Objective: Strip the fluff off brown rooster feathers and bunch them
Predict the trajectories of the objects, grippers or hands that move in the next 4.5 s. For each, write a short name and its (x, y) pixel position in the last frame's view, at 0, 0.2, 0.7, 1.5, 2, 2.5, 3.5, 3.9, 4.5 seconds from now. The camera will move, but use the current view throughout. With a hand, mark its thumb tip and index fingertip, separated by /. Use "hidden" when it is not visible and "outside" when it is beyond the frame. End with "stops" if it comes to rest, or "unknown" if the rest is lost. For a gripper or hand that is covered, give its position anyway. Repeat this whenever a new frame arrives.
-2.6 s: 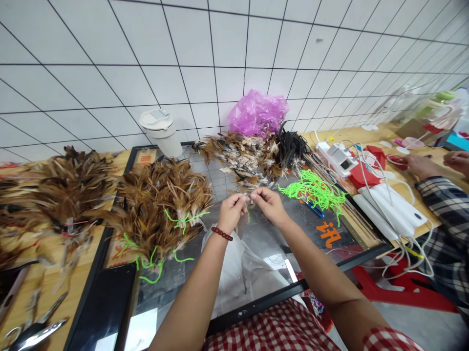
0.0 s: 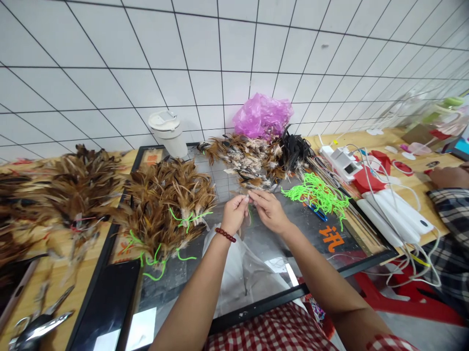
small bunch of brown feathers: (246, 208) (245, 209) (246, 215) (240, 216) (226, 208) (242, 208) (239, 209) stops
left hand: (249, 197)/(251, 204) (249, 198)/(250, 206) (256, 203)/(255, 212) (247, 200)/(247, 206) (227, 190)/(227, 194) (246, 198)/(249, 198) (242, 194)/(243, 197) stops
right hand: (257, 204)/(246, 192) (257, 205)/(245, 193) (256, 202)/(254, 206) (255, 194)/(253, 197) (243, 206)/(244, 205) (252, 199)/(249, 201) (263, 191)/(263, 180) (261, 194)/(253, 191) (267, 188)/(263, 184)

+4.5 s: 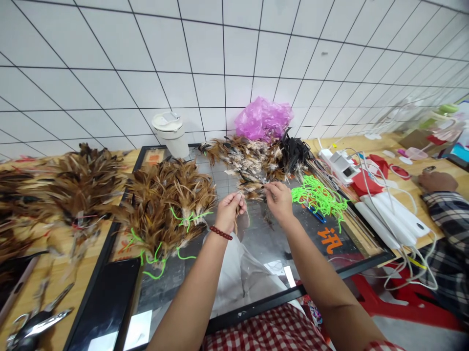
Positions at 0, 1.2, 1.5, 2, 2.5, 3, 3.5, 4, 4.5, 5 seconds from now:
brown feather: (256, 190) (252, 195) (249, 200) (249, 202) hidden hidden hidden hidden hidden hidden
left hand: (243, 194)/(244, 198) (246, 195)/(246, 199) (253, 199)/(253, 202) (251, 198)/(251, 204) (253, 199)/(253, 205) (253, 199)/(254, 204) (250, 197)/(251, 202) stops
right hand: (267, 190)/(263, 185) (265, 196)/(256, 196) (258, 199)/(251, 199) (256, 197)/(251, 192) (255, 199)/(253, 201) (256, 199)/(254, 203) (267, 191)/(263, 188) (265, 194)/(259, 192) (264, 191)/(261, 187) (257, 195)/(253, 189)

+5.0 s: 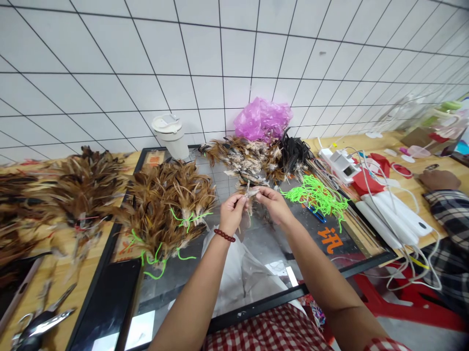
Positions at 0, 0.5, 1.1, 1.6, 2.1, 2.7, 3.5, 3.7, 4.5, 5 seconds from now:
small bunch of brown feathers: (243, 207) (246, 209) (230, 200) (245, 210) (244, 209) (244, 210) (235, 210) (236, 213) (241, 208) (241, 209)
fluffy pale brown feather: (253, 192) (254, 196) (263, 200) (249, 201) hidden hidden hidden hidden hidden hidden
left hand: (246, 197)/(248, 201) (250, 201)/(252, 206) (235, 194)/(239, 196) (251, 199)/(253, 204) (250, 198)/(251, 202) (249, 199)/(250, 203) (240, 194)/(241, 196) (240, 195)/(242, 197) (241, 198)/(244, 200) (245, 200)/(245, 206)
right hand: (256, 196)/(252, 190) (260, 190)/(257, 191) (266, 189)/(265, 190) (252, 199)/(252, 200) (254, 201)/(246, 195) (253, 200)/(245, 190) (250, 221)/(256, 214) (254, 211)/(254, 213) (248, 203)/(245, 204) (250, 202)/(244, 201)

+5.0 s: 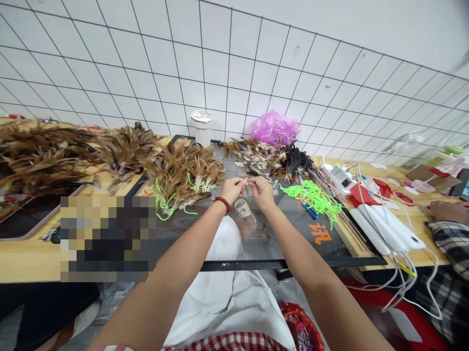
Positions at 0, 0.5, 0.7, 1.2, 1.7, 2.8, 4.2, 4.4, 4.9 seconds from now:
right hand: (252, 183)/(247, 183) (247, 185)/(249, 184) (249, 189)/(251, 190) (252, 184)/(248, 181) (257, 176)/(256, 181) (252, 180)/(247, 177) (260, 174)/(259, 177) (266, 179)/(265, 180) (263, 183)/(260, 183)

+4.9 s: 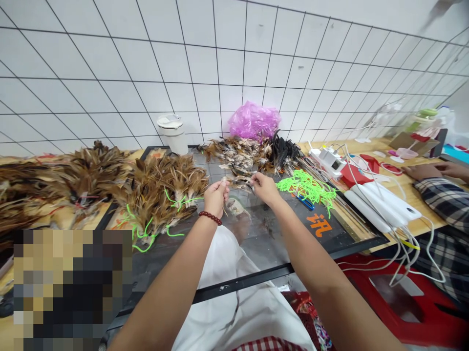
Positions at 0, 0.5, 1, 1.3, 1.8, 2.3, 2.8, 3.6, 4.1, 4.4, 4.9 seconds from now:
small bunch of brown feathers: (224, 194) (223, 193) (224, 193) (224, 193) (224, 194) (232, 198) (234, 201) (236, 201) (232, 201) (229, 200) (228, 200)
dark brown feather: (243, 181) (245, 185) (245, 180) (252, 175) (252, 176) (232, 200) hidden hidden hidden hidden hidden
light brown feather: hidden hidden hidden hidden hidden hidden hidden hidden hidden (247, 186) (243, 177)
left hand: (229, 180)/(229, 184) (227, 180)/(228, 184) (228, 180)/(228, 184) (228, 180)/(228, 184) (229, 181)/(229, 185) (240, 185)/(238, 190) (243, 187)/(242, 191) (243, 188)/(245, 193) (242, 188)/(241, 191) (236, 183)/(236, 187) (233, 182)/(233, 186)
right hand: (252, 184)/(249, 184) (254, 188)/(251, 187) (253, 180)/(250, 179) (258, 171)/(257, 166) (262, 171)/(264, 168) (243, 189)/(243, 188) (246, 181)/(242, 177) (242, 186)/(242, 188) (246, 180)/(247, 183) (253, 193)/(256, 194) (250, 181)/(252, 178)

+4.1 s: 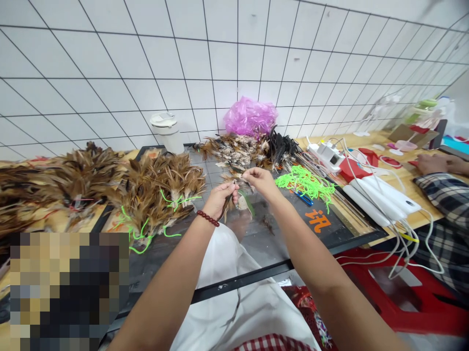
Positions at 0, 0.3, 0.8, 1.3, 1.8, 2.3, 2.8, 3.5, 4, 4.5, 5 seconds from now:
light brown feather: hidden (245, 184) (240, 175) (232, 186) hidden hidden hidden hidden hidden hidden hidden
narrow dark feather: hidden hidden hidden hidden hidden (241, 192) (233, 179) (232, 188) hidden hidden hidden
left hand: (239, 186)/(238, 189) (233, 181)/(232, 185) (230, 180)/(230, 183) (233, 181)/(233, 183) (240, 186)/(239, 190) (232, 182)/(233, 185) (228, 178)/(229, 181) (235, 182)/(233, 188) stops
right hand: (243, 178)/(244, 180) (251, 190)/(254, 191) (247, 178)/(249, 175) (245, 185)/(237, 186) (242, 180)/(236, 170) (250, 194)/(246, 189) (238, 183)/(240, 187) (236, 180)/(235, 181) (239, 183)/(241, 186) (242, 177)/(241, 177) (246, 173)/(246, 178)

